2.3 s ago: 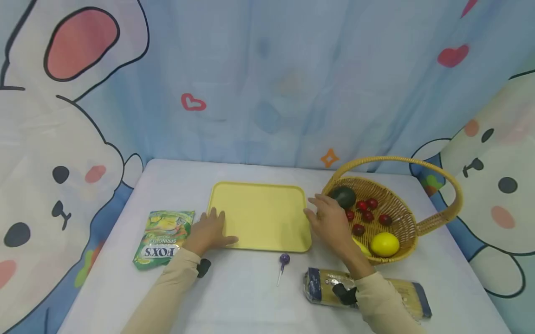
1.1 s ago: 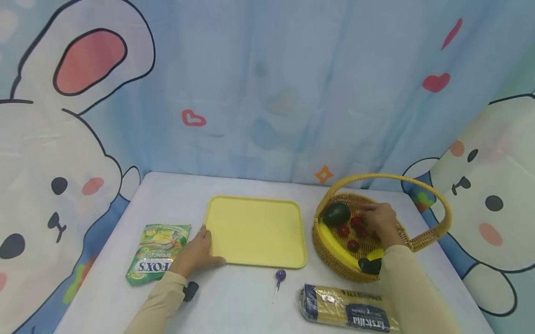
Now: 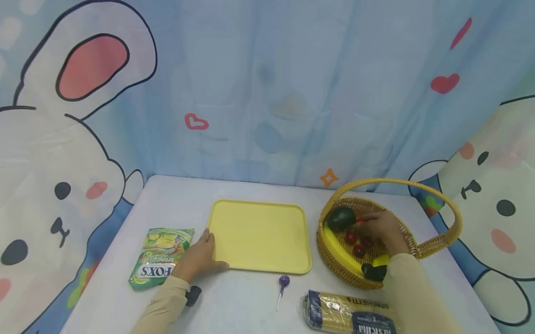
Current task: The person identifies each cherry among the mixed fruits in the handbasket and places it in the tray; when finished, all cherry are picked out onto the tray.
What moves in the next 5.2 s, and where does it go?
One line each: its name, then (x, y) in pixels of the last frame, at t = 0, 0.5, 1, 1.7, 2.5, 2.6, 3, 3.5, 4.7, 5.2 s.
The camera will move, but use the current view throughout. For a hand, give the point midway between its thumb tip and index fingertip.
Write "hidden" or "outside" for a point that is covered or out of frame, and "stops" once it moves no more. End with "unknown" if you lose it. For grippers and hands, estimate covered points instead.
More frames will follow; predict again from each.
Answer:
red cherry: (360, 222) (361, 224) (288, 214) (241, 212) (233, 217) stops
red cherry: (350, 238) (350, 238) (350, 238) (350, 238) (350, 238) (350, 238) (350, 238) (350, 238) (352, 235) (357, 227)
right hand: (371, 221) (370, 226) (300, 212) (250, 212) (253, 217) (257, 227) (301, 236) (359, 211) (361, 233) (364, 228)

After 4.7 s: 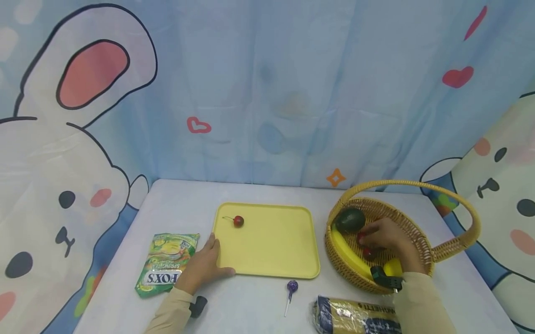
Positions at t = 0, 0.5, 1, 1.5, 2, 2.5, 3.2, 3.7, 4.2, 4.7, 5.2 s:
red cherry: (362, 238) (368, 231) (304, 220) (266, 217) (260, 220) stops
right hand: (371, 236) (375, 231) (315, 218) (278, 216) (272, 219) (279, 226) (392, 209) (390, 220) (387, 220) (392, 216) (377, 219)

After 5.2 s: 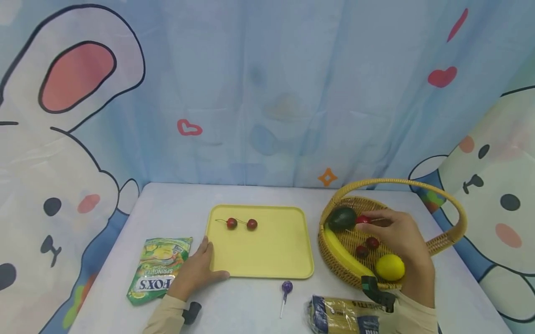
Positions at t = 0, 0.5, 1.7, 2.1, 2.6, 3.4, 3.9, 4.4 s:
red cherry: (362, 221) (281, 223) (271, 226) stops
red cherry: (372, 243) (372, 243) (372, 243) (372, 243) (372, 244) (376, 234) (322, 233) (292, 227)
right hand: (369, 217) (295, 223) (294, 231) (369, 225) (380, 237) (383, 232) (332, 231) (303, 224)

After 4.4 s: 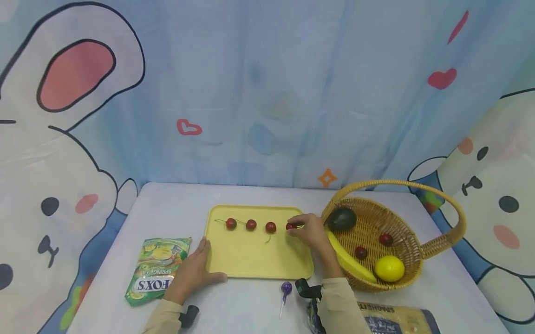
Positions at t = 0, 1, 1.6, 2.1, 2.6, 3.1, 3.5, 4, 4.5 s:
red cherry: (361, 252) (361, 252) (361, 252) (361, 251) (357, 236) (298, 237) (247, 244) (228, 242) (230, 243)
right hand: (303, 224) (309, 233) (373, 239) (369, 247) (365, 234) (309, 237) (259, 243) (241, 240) (244, 243)

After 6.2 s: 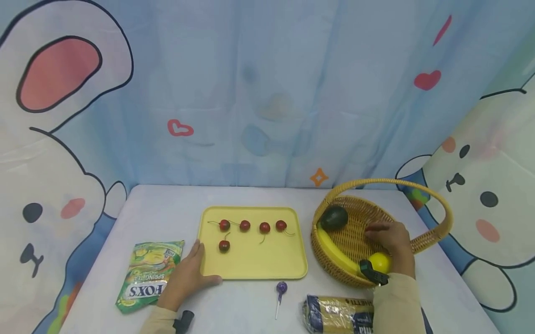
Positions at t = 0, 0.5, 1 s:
red cherry: (371, 234) (366, 220) (297, 229)
right hand: (379, 228) (373, 218) (312, 227)

